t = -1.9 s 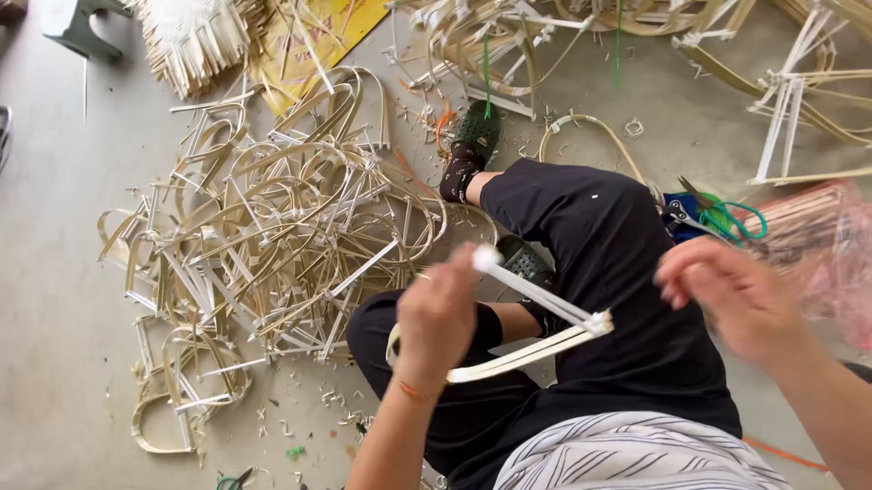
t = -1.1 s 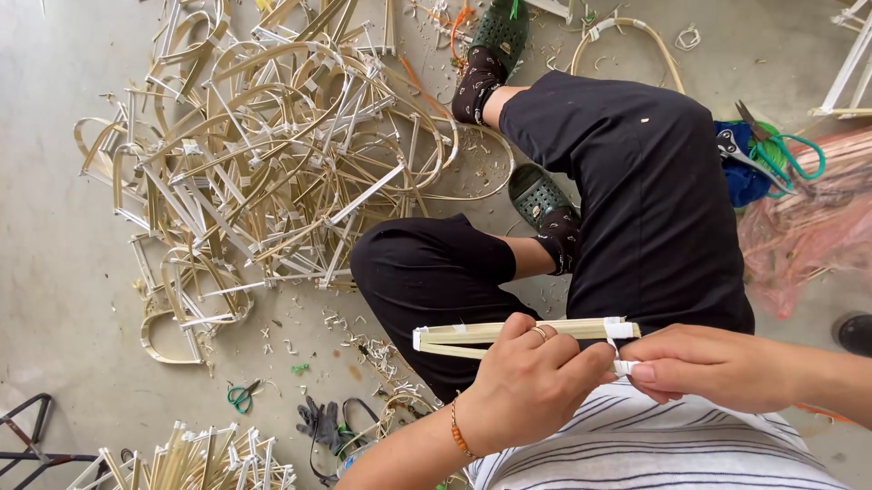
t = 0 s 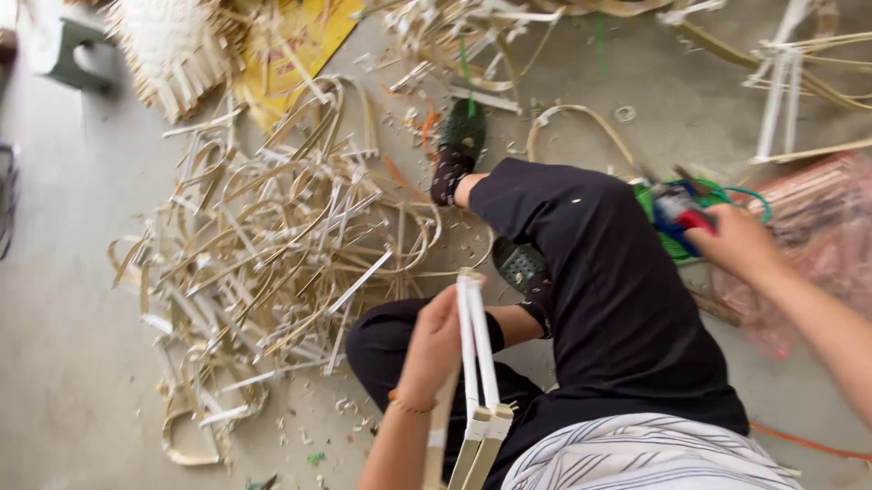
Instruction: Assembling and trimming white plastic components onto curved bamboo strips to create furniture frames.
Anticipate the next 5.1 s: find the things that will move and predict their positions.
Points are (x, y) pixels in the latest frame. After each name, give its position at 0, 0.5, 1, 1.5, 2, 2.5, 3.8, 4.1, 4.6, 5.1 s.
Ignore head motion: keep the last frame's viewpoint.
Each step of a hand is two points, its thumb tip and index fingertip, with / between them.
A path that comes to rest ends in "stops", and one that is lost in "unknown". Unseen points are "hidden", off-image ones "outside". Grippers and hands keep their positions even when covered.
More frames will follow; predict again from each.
U-shaped bamboo frame with white crossbars: (470, 388) (574, 398) (545, 417) (551, 398) (479, 349) (516, 430) (553, 424) (566, 420) (514, 410) (478, 382)
red-handled pruning shears: (681, 211) (639, 345) (637, 328) (616, 321) (573, 241) (583, 285) (631, 340) (636, 334) (622, 287) (778, 236)
left hand: (466, 298)/(483, 285) (533, 325)/(550, 308) (549, 313)/(572, 307) (544, 310)/(566, 302) (390, 293)/(377, 259) (518, 325)/(531, 323) (528, 333)/(541, 316) (547, 328)/(557, 320) (543, 318)/(557, 309) (432, 367)/(404, 330)
right hand: (690, 232)/(713, 218) (675, 397)/(624, 315) (687, 386)/(645, 313) (644, 363)/(620, 314) (557, 304)/(546, 269) (603, 333)/(585, 291) (671, 396)/(606, 312) (667, 389)/(609, 309) (639, 324)/(629, 297) (745, 258)/(783, 252)

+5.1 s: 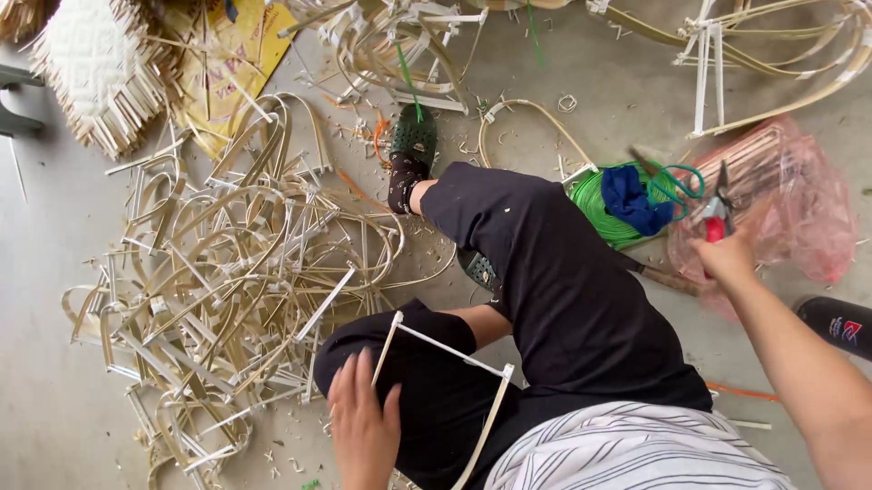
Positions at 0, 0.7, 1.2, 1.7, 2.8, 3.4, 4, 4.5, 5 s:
U-shaped bamboo frame with white crossbars: (443, 395) (358, 312) (466, 285) (447, 290) (422, 280) (480, 290) (469, 290) (417, 299) (436, 311)
blue cloth: (635, 199) (647, 163) (427, 329) (443, 227) (465, 282) (458, 315) (452, 331) (474, 313) (467, 271)
left hand: (396, 386)/(362, 352) (404, 365)/(401, 332) (452, 377)/(445, 335) (458, 383)/(460, 347) (437, 361)/(445, 326) (454, 368)/(462, 348) (455, 360)/(462, 347) (465, 339)/(474, 311) (459, 337)/(474, 332)
right hand: (690, 239)/(723, 230) (663, 155)/(660, 156) (446, 301)/(454, 274) (454, 212)/(477, 211) (473, 268)/(478, 267) (442, 300)/(440, 257) (448, 333)/(444, 309) (465, 314)/(465, 295) (464, 280)/(472, 274)

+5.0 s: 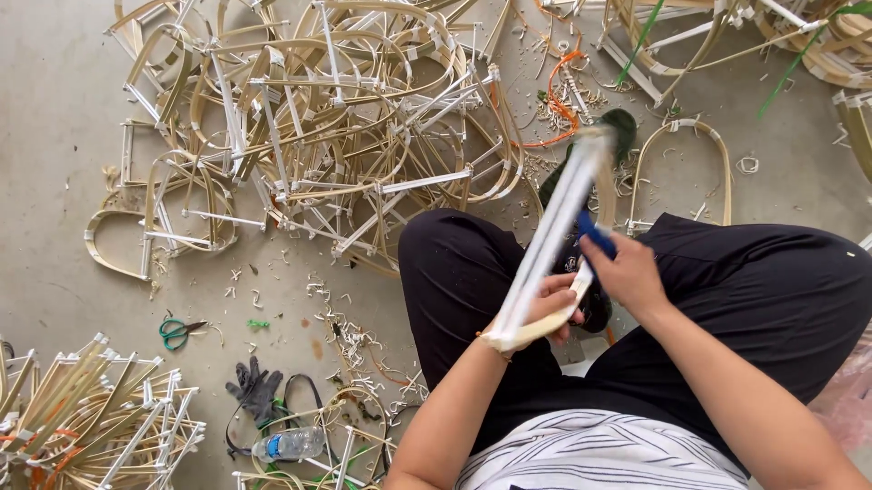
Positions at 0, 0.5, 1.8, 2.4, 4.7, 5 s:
U-shaped bamboo frame with white crossbars: (552, 252) (565, 309) hidden hidden hidden hidden
blue cloth: (594, 237) (569, 241) hidden (781, 240) hidden hidden
U-shaped bamboo frame with white crossbars: (681, 173) (681, 173) (681, 173) (698, 145) hidden hidden
left hand: (562, 287)/(574, 291) (561, 291)/(577, 277) (447, 201)/(439, 190) (467, 185)/(457, 176) (313, 442)/(306, 457) (375, 356)/(334, 335)
right hand: (586, 243)/(590, 243) (564, 259)/(579, 266) (723, 221)/(738, 207) (756, 157)/(757, 133) unknown

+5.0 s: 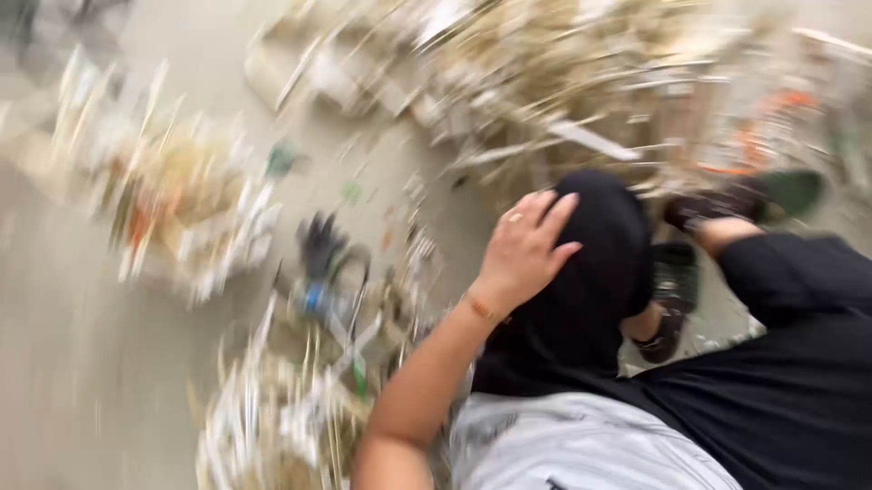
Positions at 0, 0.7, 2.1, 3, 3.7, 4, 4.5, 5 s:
bamboo frame with loose white binding: hidden hidden outside (871, 377) (637, 358) (636, 355) (643, 359) (651, 367)
left hand: (578, 253)/(569, 203) (641, 306)/(658, 262) (677, 293)/(684, 250) outside (719, 349)/(725, 351) (778, 429)/(784, 420) (757, 448)/(754, 433) (744, 444)/(737, 426)

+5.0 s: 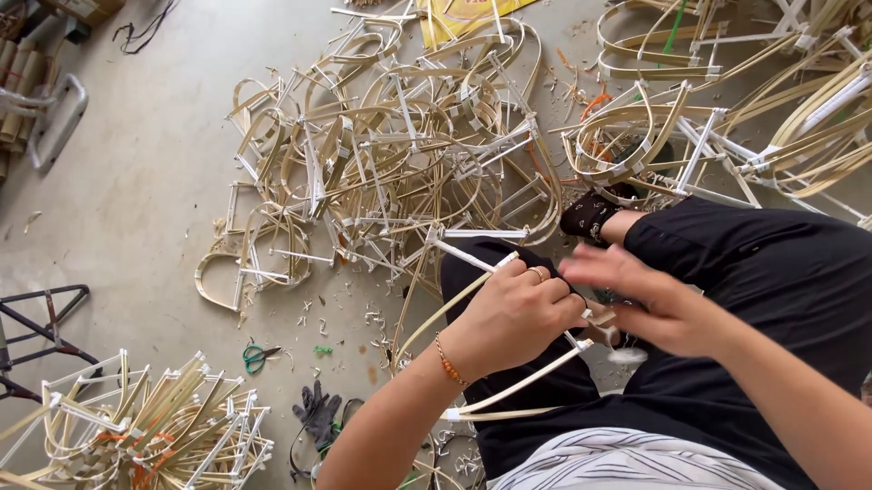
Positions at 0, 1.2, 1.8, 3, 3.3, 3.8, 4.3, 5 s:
bamboo frame with loose white binding: (488, 333) (490, 350) (485, 354) (487, 333) (450, 273) (495, 317) (512, 347) (522, 367)
left hand: (578, 323)/(564, 317) (564, 309)/(582, 293) (570, 317)/(584, 302) (557, 283)/(560, 282) (372, 171)/(371, 162) (428, 220)/(428, 211) (494, 249)/(495, 239) (574, 322)/(578, 305)
right hand: (605, 307)/(580, 275) (616, 294)/(614, 280) (605, 282)/(606, 288) (589, 292)/(582, 295) (631, 318)/(614, 287) (662, 268)/(640, 280) (625, 328)/(617, 364) (604, 333)/(573, 344)

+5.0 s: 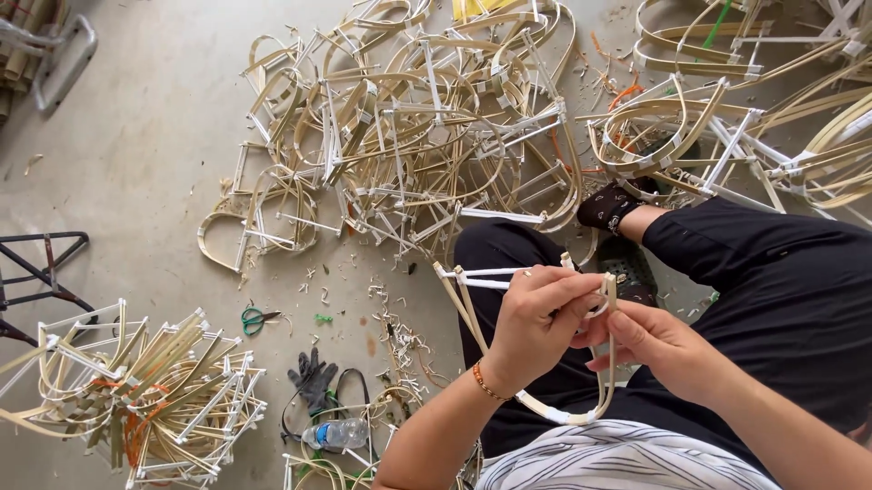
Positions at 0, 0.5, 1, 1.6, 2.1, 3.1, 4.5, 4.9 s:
bamboo frame with loose white binding: (531, 340) (537, 342) (509, 314) (475, 370) (492, 381) (530, 369) (509, 362) (511, 369)
left hand: (592, 297)/(599, 280) (596, 297)/(604, 281) (578, 303)/(575, 283) (493, 310)/(503, 316) (540, 316)/(546, 323) (559, 290)/(559, 296) (553, 334)/(556, 325) (557, 333)/(563, 326)
right hand: (618, 315)/(583, 324) (618, 314)/(580, 325) (571, 326)/(549, 319) (507, 351)/(503, 357) (535, 347)/(535, 320) (571, 290)/(575, 278) (550, 278)/(553, 280) (536, 274)/(543, 281)

